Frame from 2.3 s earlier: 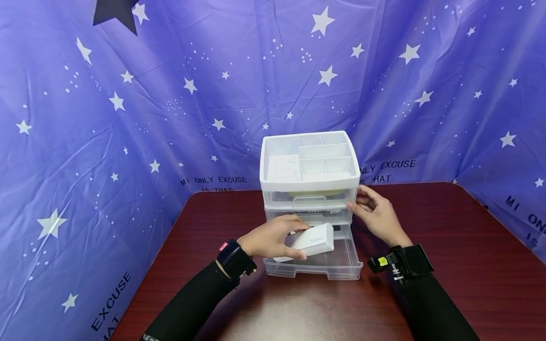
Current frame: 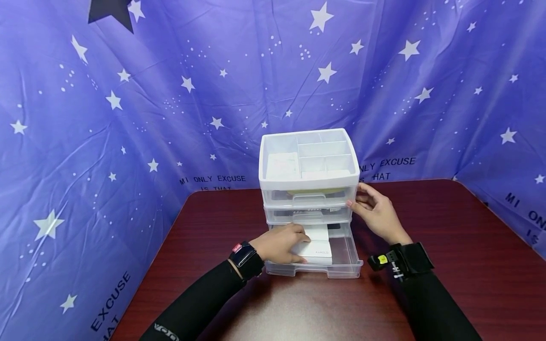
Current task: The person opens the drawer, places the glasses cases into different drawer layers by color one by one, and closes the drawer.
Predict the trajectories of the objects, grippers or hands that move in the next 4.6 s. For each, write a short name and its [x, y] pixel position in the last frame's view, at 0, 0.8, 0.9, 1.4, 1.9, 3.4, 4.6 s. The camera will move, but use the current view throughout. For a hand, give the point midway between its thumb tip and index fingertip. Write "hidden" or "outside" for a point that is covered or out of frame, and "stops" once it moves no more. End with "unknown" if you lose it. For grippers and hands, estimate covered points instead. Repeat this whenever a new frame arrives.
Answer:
left hand: [315, 253] [316, 254] [316, 254] [322, 261] [326, 269] [321, 268] [320, 260]

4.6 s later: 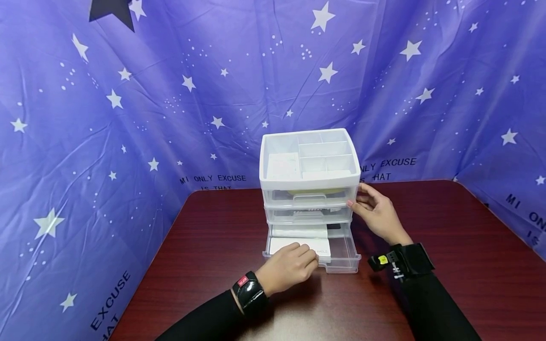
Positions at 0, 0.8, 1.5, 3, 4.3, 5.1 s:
white rectangular glasses case: [301, 246] [301, 242] [301, 237] [305, 229] hidden hidden
clear plastic drawer: [312, 251] [312, 246] [312, 243] [310, 235] [310, 230] [310, 229]
left hand: [320, 260] [319, 253] [318, 248] [318, 234] [318, 229] [319, 230]

